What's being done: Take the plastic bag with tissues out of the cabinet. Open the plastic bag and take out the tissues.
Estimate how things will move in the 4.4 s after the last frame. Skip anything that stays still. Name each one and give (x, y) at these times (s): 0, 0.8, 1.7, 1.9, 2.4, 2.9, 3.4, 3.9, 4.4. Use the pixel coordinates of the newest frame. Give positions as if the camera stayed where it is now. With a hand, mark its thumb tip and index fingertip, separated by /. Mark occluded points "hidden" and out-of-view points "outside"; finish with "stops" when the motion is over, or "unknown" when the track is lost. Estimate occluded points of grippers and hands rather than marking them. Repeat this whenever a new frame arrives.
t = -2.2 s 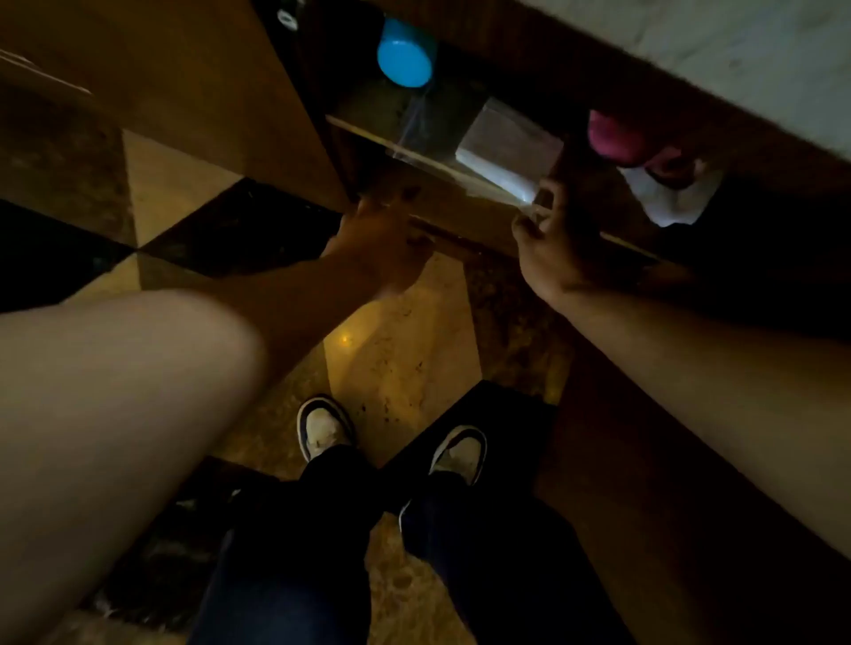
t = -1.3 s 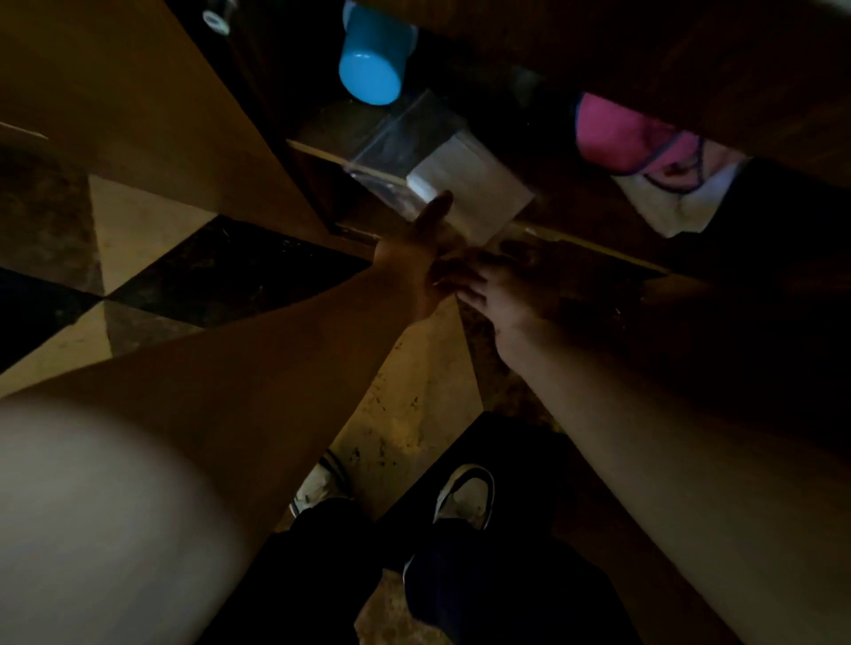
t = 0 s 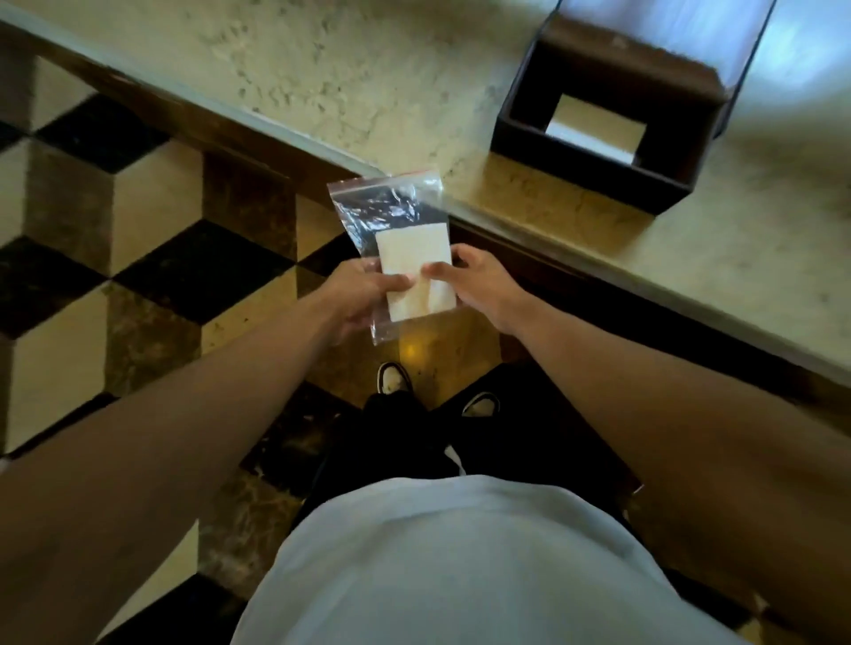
clear plastic zip bag: (399, 253) (602, 129) outside outside outside outside (843, 133) outside outside
stack of white tissues: (416, 270) (584, 177) (832, 163) (841, 150) (821, 170) (818, 170) (801, 178) (812, 166) (850, 133)
left hand: (413, 287)/(407, 275) (570, 169)/(567, 157) (823, 126)/(799, 101) (848, 103)/(809, 109) outside/(830, 141) (846, 117)/(810, 150) (814, 135)/(803, 156) (850, 113)/(846, 143) outside/(824, 115)
right hand: (421, 263)/(430, 258) (648, 107)/(645, 107) outside (845, 173)/(848, 192) outside/(846, 146) (832, 137)/(825, 152) (821, 152)/(799, 175) outside/(815, 174) outside

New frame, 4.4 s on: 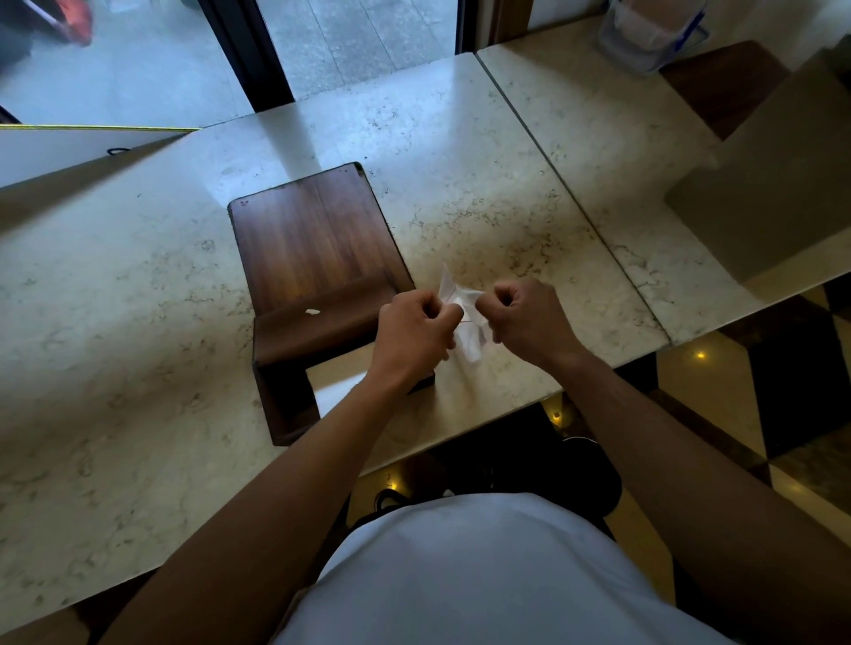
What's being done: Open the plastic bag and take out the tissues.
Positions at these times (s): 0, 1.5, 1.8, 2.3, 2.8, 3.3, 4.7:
clear plastic zip bag: (464, 317) (464, 325) (463, 328) (459, 331) (452, 324) (418, 329) (211, 448)
stack of white tissues: (467, 332) (462, 329) (460, 333) (455, 332) (451, 323) (417, 334) (322, 346)
left hand: (451, 308)/(446, 329) (465, 328)/(470, 350) (438, 342)/(447, 356) (434, 352)/(443, 366) (426, 303)/(453, 341) (402, 286)/(439, 296) (182, 455)/(193, 441)
right hand: (484, 299)/(502, 324) (474, 331)/(482, 317) (475, 337)/(485, 330) (468, 345)/(468, 315) (462, 331)/(472, 331) (446, 356)/(449, 344) (354, 352)/(372, 354)

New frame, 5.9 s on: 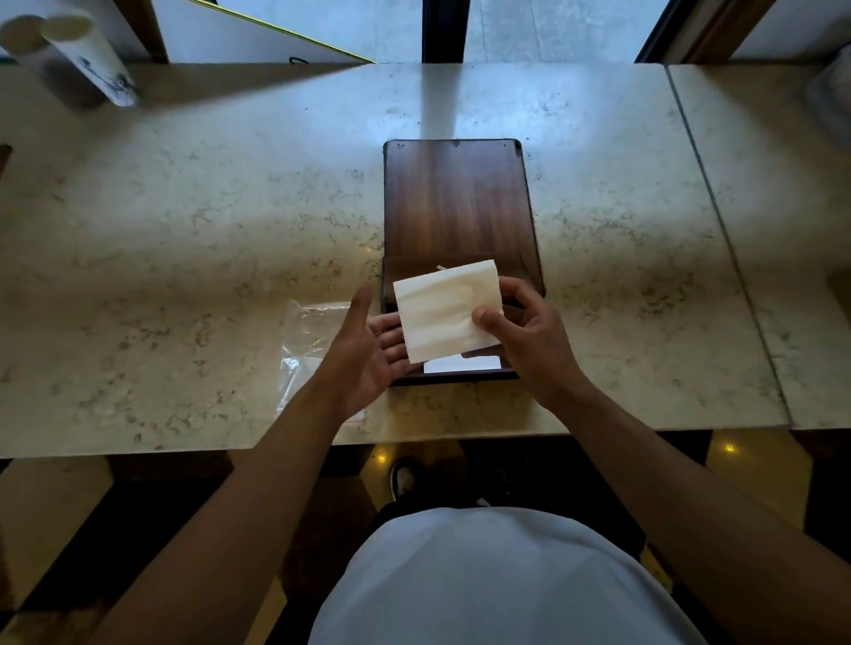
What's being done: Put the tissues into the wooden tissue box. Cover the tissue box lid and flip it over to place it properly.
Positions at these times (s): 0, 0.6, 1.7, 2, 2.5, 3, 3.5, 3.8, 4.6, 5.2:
stack of white tissues: (448, 310) (464, 327) (462, 341) (458, 342) (461, 344) (461, 344) (461, 344) (461, 344) hidden hidden
left hand: (376, 286)/(417, 317) (445, 322)/(444, 312) (422, 342)/(420, 339) (420, 346)/(416, 340) (403, 274)/(407, 271) (386, 274)/(383, 277) (367, 255)/(378, 270) (378, 305)/(379, 305) (383, 339)/(378, 335) (397, 295)/(393, 319)
right hand: (477, 313)/(482, 286) (494, 314)/(493, 313) (486, 330)/(496, 342) (482, 331)/(498, 343) (527, 261)/(523, 255) (529, 276)/(529, 271) (559, 251)/(545, 269) (551, 296)/(547, 302) (545, 325)/(549, 343) (549, 290)/(527, 325)

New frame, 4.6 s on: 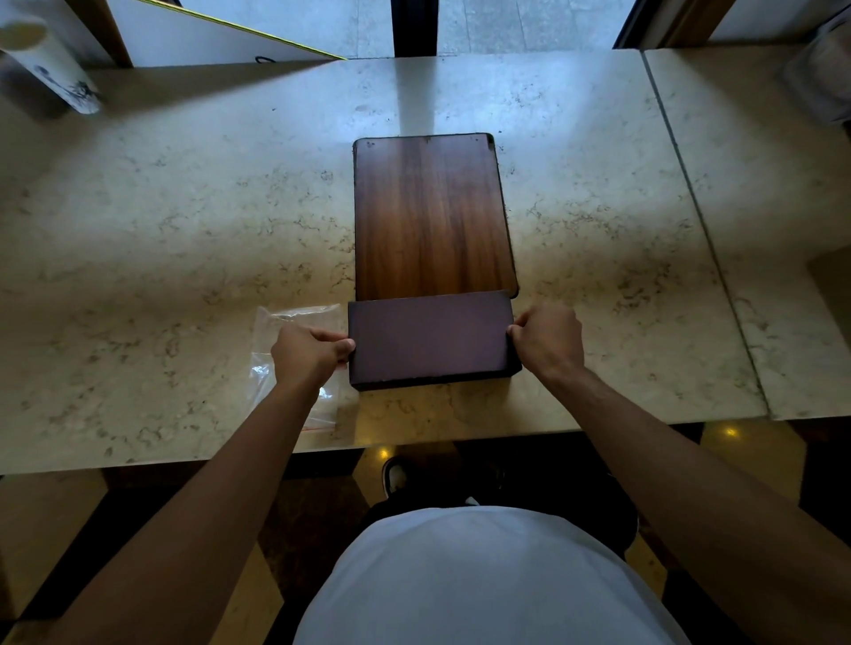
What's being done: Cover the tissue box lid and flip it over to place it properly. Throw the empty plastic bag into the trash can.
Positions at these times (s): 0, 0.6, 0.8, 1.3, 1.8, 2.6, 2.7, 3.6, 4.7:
clear plastic zip bag: (286, 372) (286, 372) (286, 372) (286, 372) (286, 372) (286, 372) (286, 372) (286, 372) (271, 398)
wooden tissue box with hinged lid: (433, 340) (435, 338) (436, 336) (436, 297) (443, 310) (446, 322) stops
left hand: (351, 344)/(345, 340) (362, 299)/(363, 323) (361, 282)/(360, 322) (332, 263)/(349, 283) (362, 326)/(352, 297) (365, 337)/(363, 309) (366, 338)/(362, 307) (246, 372)/(233, 355) (252, 393)/(253, 395)
right hand: (514, 325)/(519, 342) (517, 289)/(498, 325) (511, 274)/(492, 321) (525, 255)/(521, 272) (511, 305)/(526, 285) (514, 318)/(524, 299) (514, 318)/(524, 296) (320, 344)/(329, 307) (290, 340)/(301, 336)

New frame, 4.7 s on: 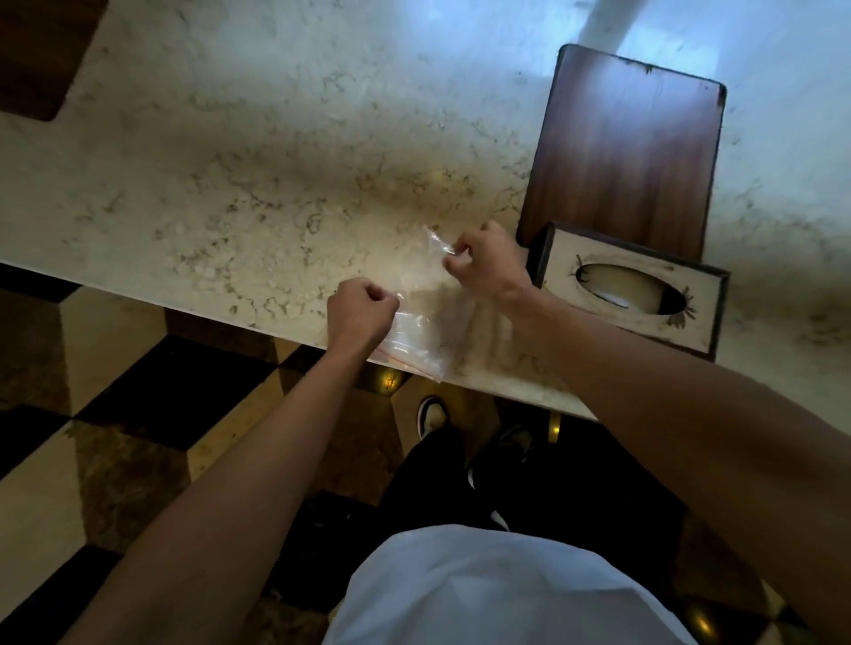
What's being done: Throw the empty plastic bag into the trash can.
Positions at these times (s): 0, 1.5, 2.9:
clear plastic zip bag: (423, 313) outside (630, 524)
left hand: (391, 299)/(392, 301) outside (635, 504)/(636, 504)
right hand: (445, 257)/(453, 255) outside (635, 545)/(630, 545)

